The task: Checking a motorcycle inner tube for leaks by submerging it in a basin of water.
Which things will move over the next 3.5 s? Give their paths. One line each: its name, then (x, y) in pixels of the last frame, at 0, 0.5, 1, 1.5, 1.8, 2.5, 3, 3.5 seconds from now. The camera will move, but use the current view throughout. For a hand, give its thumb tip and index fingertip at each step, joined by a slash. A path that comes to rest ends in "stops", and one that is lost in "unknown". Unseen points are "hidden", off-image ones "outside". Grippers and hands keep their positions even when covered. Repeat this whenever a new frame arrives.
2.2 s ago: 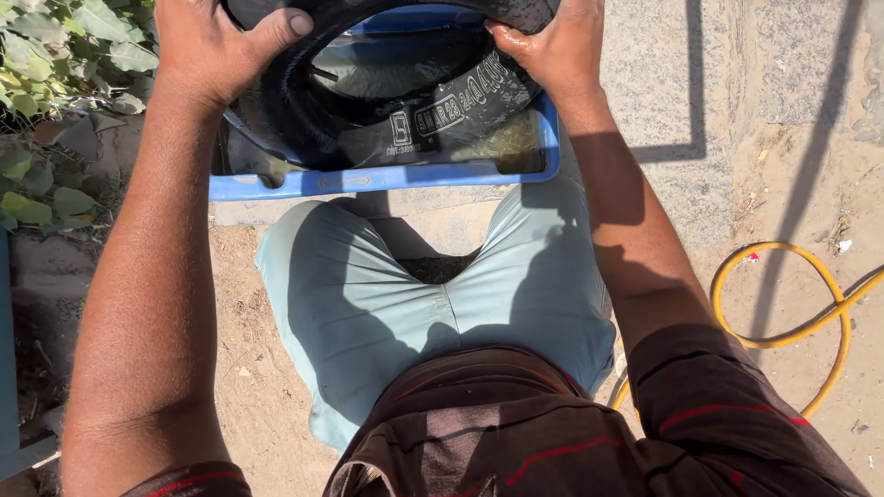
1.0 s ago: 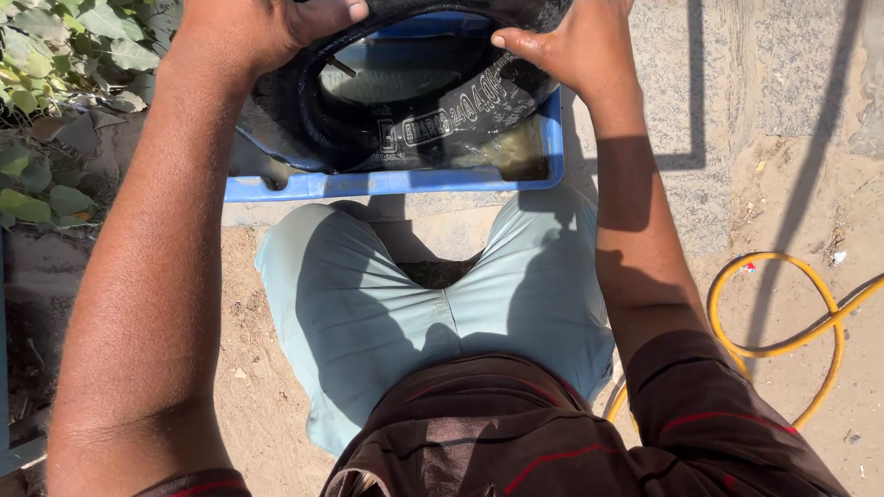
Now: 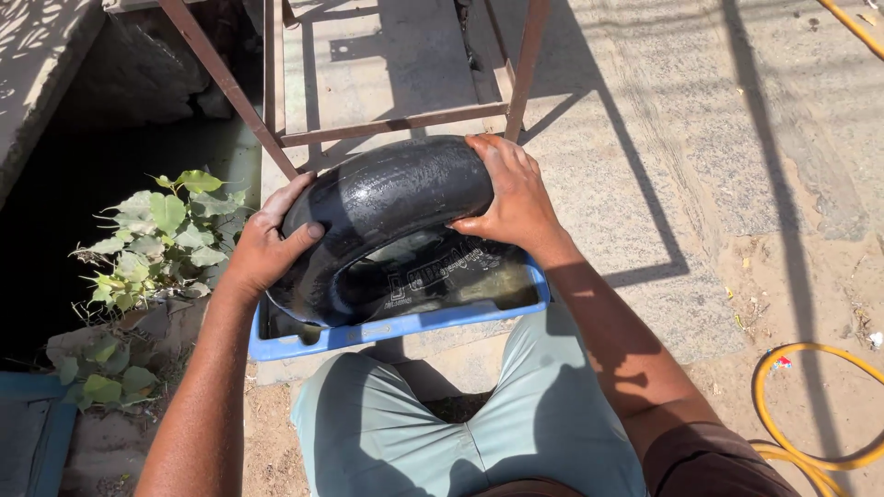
black rubber inner tube: (387, 228) (398, 233) (389, 231) (391, 232) (398, 224) (401, 216) (387, 215) (383, 217)
left hand: (324, 231)/(309, 176) (348, 228)/(323, 162) (345, 219)/(328, 163) (342, 223)/(317, 162) (339, 224)/(308, 159) (375, 203)/(343, 127) (366, 200)/(338, 129) (329, 187)/(307, 144)
right hand: (456, 225)/(472, 136) (477, 234)/(519, 161) (443, 239)/(457, 121) (443, 225)/(458, 138) (467, 220)/(498, 139) (483, 223)/(521, 152) (432, 224)/(450, 112) (428, 216)/(442, 124)

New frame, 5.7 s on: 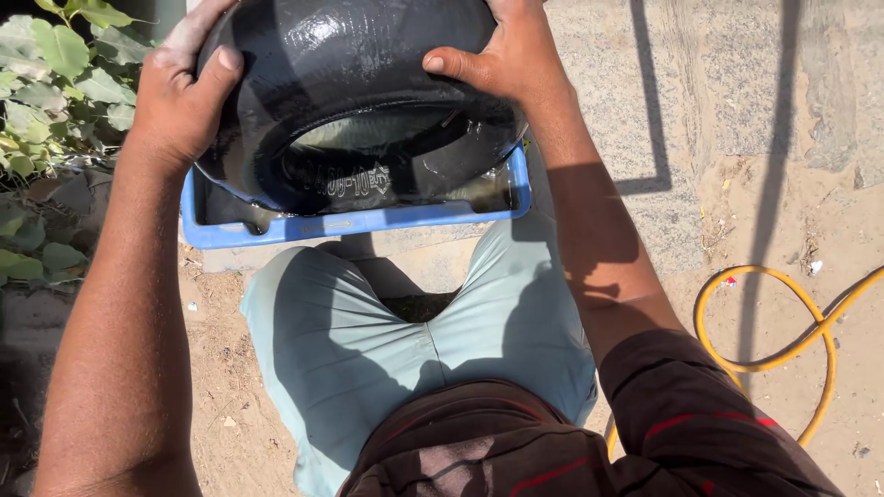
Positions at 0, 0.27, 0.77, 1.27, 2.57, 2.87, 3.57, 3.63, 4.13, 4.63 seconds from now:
black rubber inner tube: (362, 94) (370, 93) (391, 96) (387, 96) (369, 102) (379, 102) (358, 105) (359, 101) (363, 111) (377, 102)
left hand: (251, 60)/(242, 16) (255, 58)/(243, 10) (337, 28)/outside (339, 37)/(310, 4) (231, 21)/(231, 30) unknown
right hand: (436, 81)/outside (474, 89)/outside (538, 100)/(537, 39) unknown

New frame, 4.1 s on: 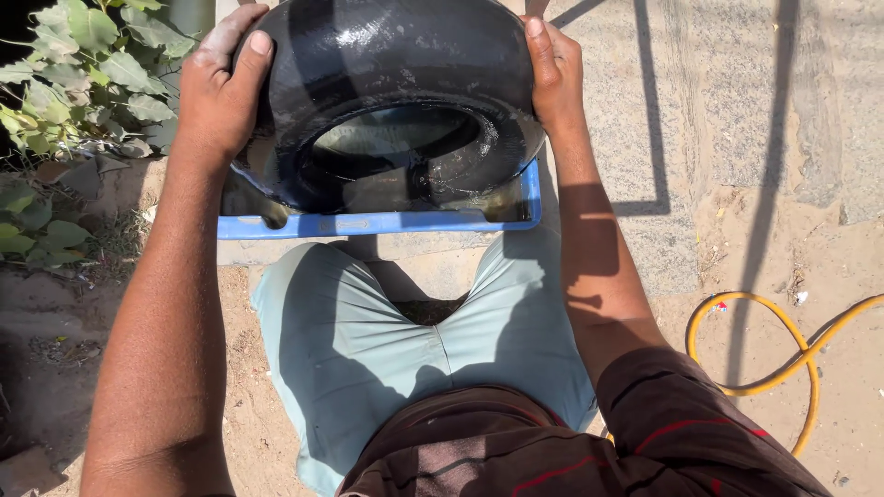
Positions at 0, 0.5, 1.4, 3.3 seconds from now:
left hand: (264, 33)/(262, 4) (352, 5)/outside (318, 42)/outside (352, 17)/outside
right hand: (529, 21)/(514, 36) (585, 61)/(540, 53) outside/(498, 9) (479, 6)/outside

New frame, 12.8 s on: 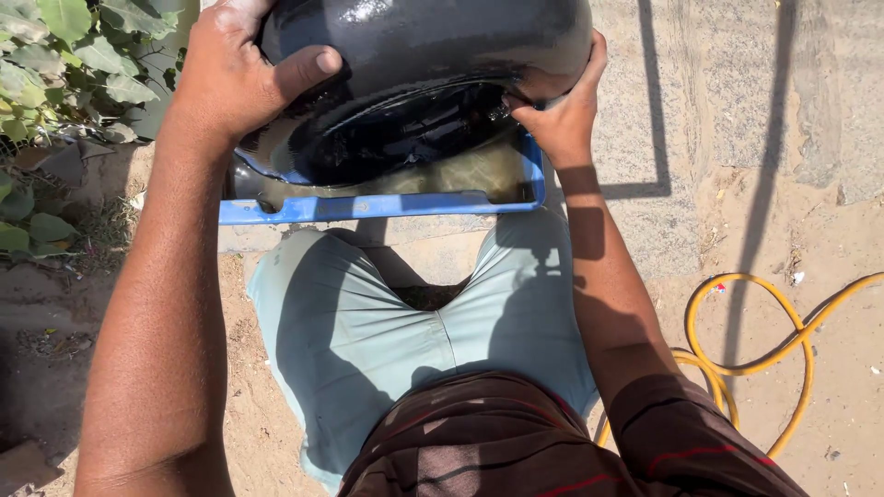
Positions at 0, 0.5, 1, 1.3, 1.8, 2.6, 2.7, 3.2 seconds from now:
black rubber inner tube: (412, 69) (410, 59) (406, 59) (359, 178) (383, 197) (386, 204) stops
right hand: (502, 99)/(587, 29) (513, 141)/(559, 84) (522, 153)/(566, 35) (506, 222)/(533, 125) (438, 145)/(466, 89) (422, 150)/(450, 81) stops

